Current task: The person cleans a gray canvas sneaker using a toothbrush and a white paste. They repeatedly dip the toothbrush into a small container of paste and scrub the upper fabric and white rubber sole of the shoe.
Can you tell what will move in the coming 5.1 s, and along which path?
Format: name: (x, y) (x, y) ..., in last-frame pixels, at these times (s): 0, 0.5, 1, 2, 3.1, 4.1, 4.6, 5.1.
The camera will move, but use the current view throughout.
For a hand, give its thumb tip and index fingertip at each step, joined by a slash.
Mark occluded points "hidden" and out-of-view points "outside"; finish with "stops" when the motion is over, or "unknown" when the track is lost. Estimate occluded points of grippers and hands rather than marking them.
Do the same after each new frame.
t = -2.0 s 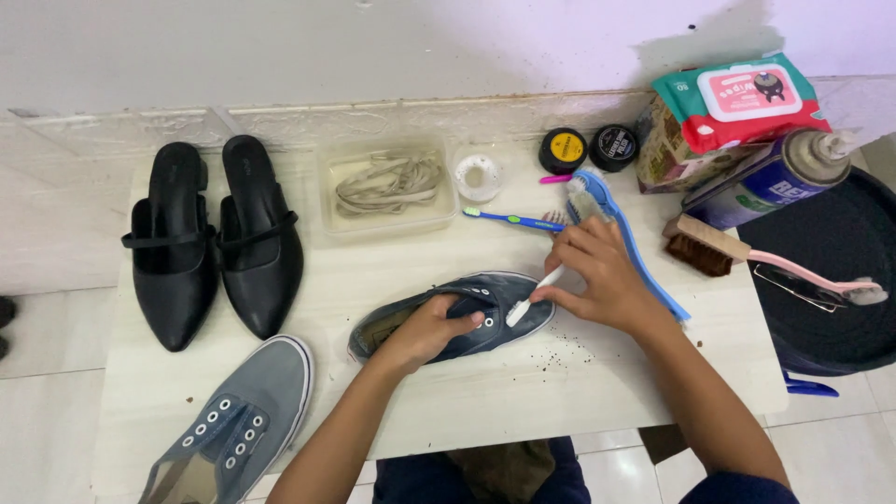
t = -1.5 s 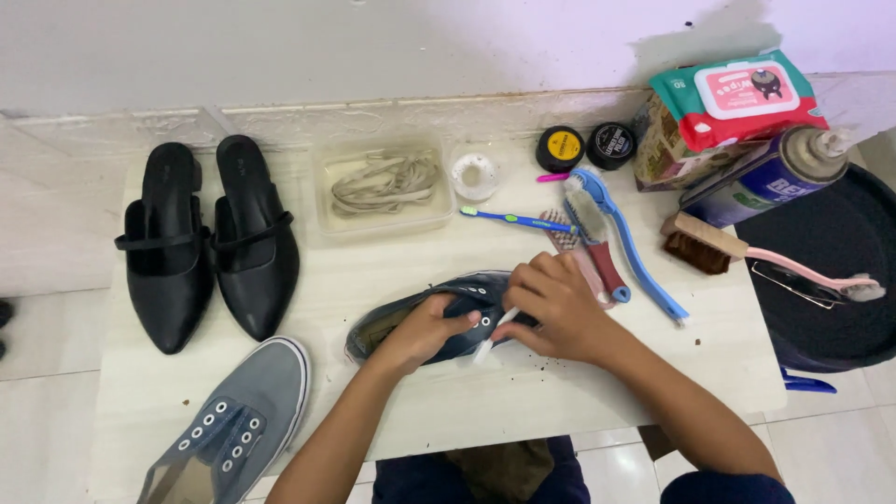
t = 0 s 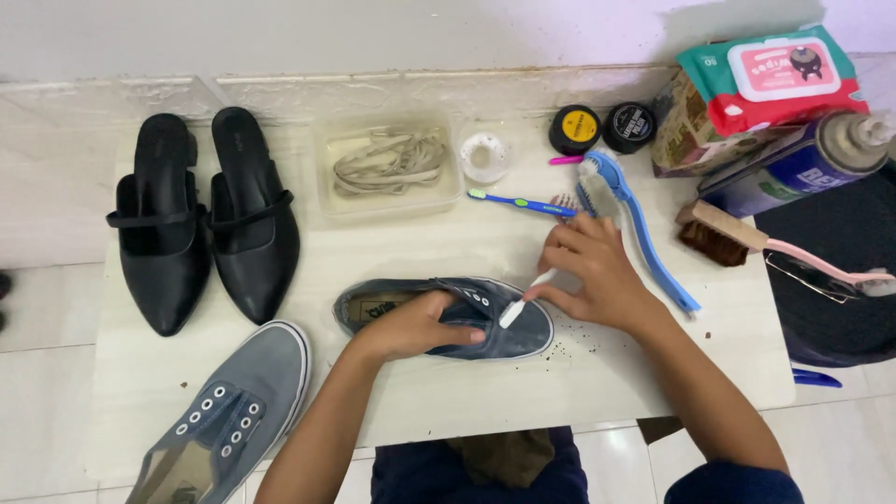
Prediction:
gray canvas sneaker: (444, 318) (443, 318) (444, 316) (448, 331) (456, 302) (436, 327) stops
white toothbrush: (538, 286) (559, 291) (564, 295) hidden (584, 229) (537, 270) (542, 263) (554, 253)
left hand: (492, 342)/(492, 297) (481, 333)/(486, 305) (480, 329)/(488, 300) (517, 335)/(482, 309) (478, 266)/(491, 268) (449, 299)/(465, 293) (450, 302)/(461, 298) (451, 302)/(460, 301)
right hand: (522, 295)/(545, 276) (542, 303)/(564, 286) (544, 308)/(557, 290) (507, 134)/(510, 146) (581, 199)/(593, 223) (520, 251)/(547, 264) (529, 245)/(553, 258) (543, 229)/(560, 241)

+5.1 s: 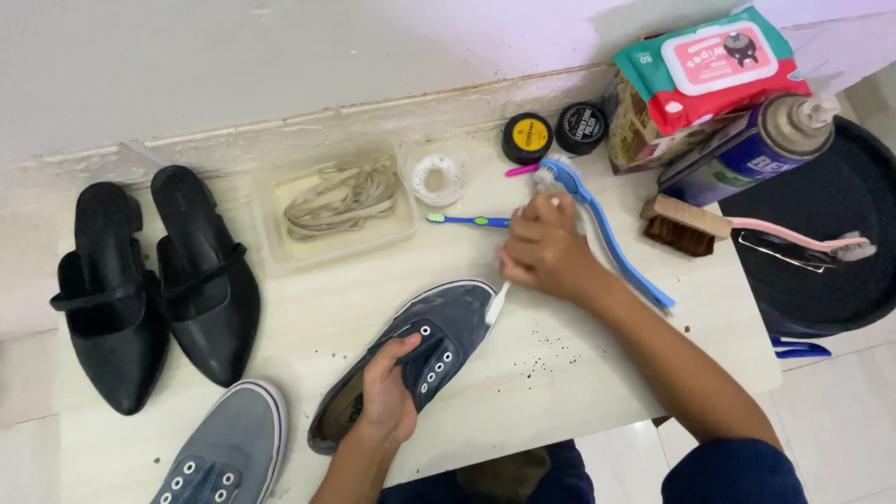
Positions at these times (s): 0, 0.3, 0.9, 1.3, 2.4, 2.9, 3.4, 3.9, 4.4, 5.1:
gray canvas sneaker: (406, 364) (405, 364) (404, 364) (408, 363) (407, 362) (426, 353) (422, 357) (427, 351) (418, 351) (412, 350)
white toothbrush: (514, 272) (506, 284) (499, 297) (514, 266) (509, 268) (521, 183) (491, 172) (489, 349) (477, 361) (471, 363)
left hand: (416, 336)/(426, 332) (416, 335)/(428, 326) (418, 335)/(428, 325) (422, 332)/(433, 323) (420, 326)/(438, 317) (462, 317)/(462, 320) (472, 334)/(476, 342) (450, 294)/(469, 306) (442, 294)/(462, 301) (435, 292)/(457, 301)
right hand: (499, 249)/(518, 258) (485, 263)/(516, 273) (482, 269)/(505, 276) (498, 245)/(514, 256) (491, 247)/(512, 258) (521, 168)/(539, 180) (485, 154)/(509, 160) (465, 329)/(499, 339) (455, 346)/(488, 352) (449, 345)/(479, 359)

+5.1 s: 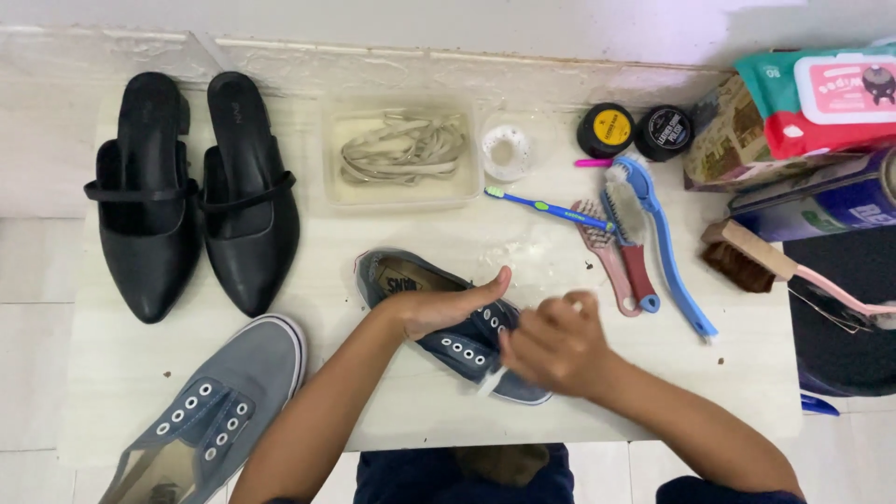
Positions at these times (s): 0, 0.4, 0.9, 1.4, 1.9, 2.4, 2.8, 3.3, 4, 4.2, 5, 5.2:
gray canvas sneaker: (454, 326) (454, 328) (457, 327) (457, 328) (457, 327) (460, 327) (463, 326) (461, 327) (462, 323) (465, 309) stops
white toothbrush: (518, 353) (524, 340) (532, 328) (532, 337) (545, 338) (547, 347) (551, 299) (559, 308) (585, 306) (591, 283) (535, 327) (545, 315)
left hand: (499, 272)/(501, 285) (499, 268)/(502, 284) (503, 270)/(506, 289) (503, 269)/(503, 291) (494, 272)/(497, 297) (496, 269)/(495, 299) (495, 267)/(497, 298) (489, 273)/(491, 299) (491, 251)/(487, 278) (490, 231)/(480, 258) stops
right hand: (500, 330)/(525, 350) (512, 312)/(537, 330) (519, 298)/(543, 311) (518, 313)/(544, 322) (526, 313)/(553, 324) (525, 326)/(554, 335) (544, 264)/(571, 287) (549, 275)/(576, 294) (571, 274)/(602, 292) (586, 247)/(611, 272) (524, 292)/(550, 308) (533, 282)/(556, 300)

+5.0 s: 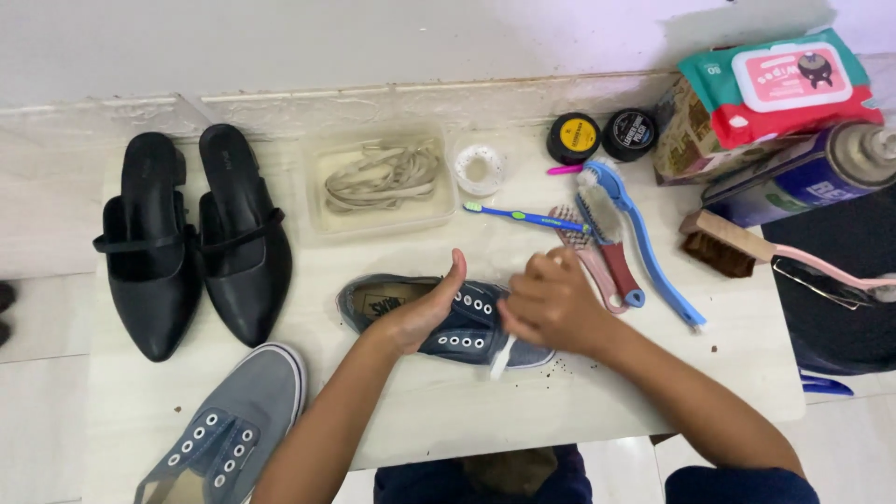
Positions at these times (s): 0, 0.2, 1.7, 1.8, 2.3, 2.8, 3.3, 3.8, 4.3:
gray canvas sneaker: (447, 321) (448, 322) (449, 319) (448, 321) (447, 319) (449, 316) (451, 313) (445, 315) (448, 346)
white toothbrush: (515, 330) (522, 318) (559, 301) (563, 302) (570, 293) (563, 290) (548, 302) (534, 300) (561, 291)
left hand: (456, 248)/(462, 267) (457, 248)/(462, 269) (461, 241)/(455, 270) (458, 242)/(456, 271) (457, 239)/(457, 268) (460, 239)/(455, 269) (459, 240)/(452, 271) (460, 241)/(450, 268) (468, 282)/(465, 292)
right hand: (501, 298)/(529, 311) (508, 287)/(533, 303) (546, 276)/(574, 286) (550, 272)/(578, 285) (554, 263)/(584, 276) (548, 259)/(581, 274) (533, 275)/(560, 284) (518, 273)/(542, 281) (602, 297)/(596, 279)

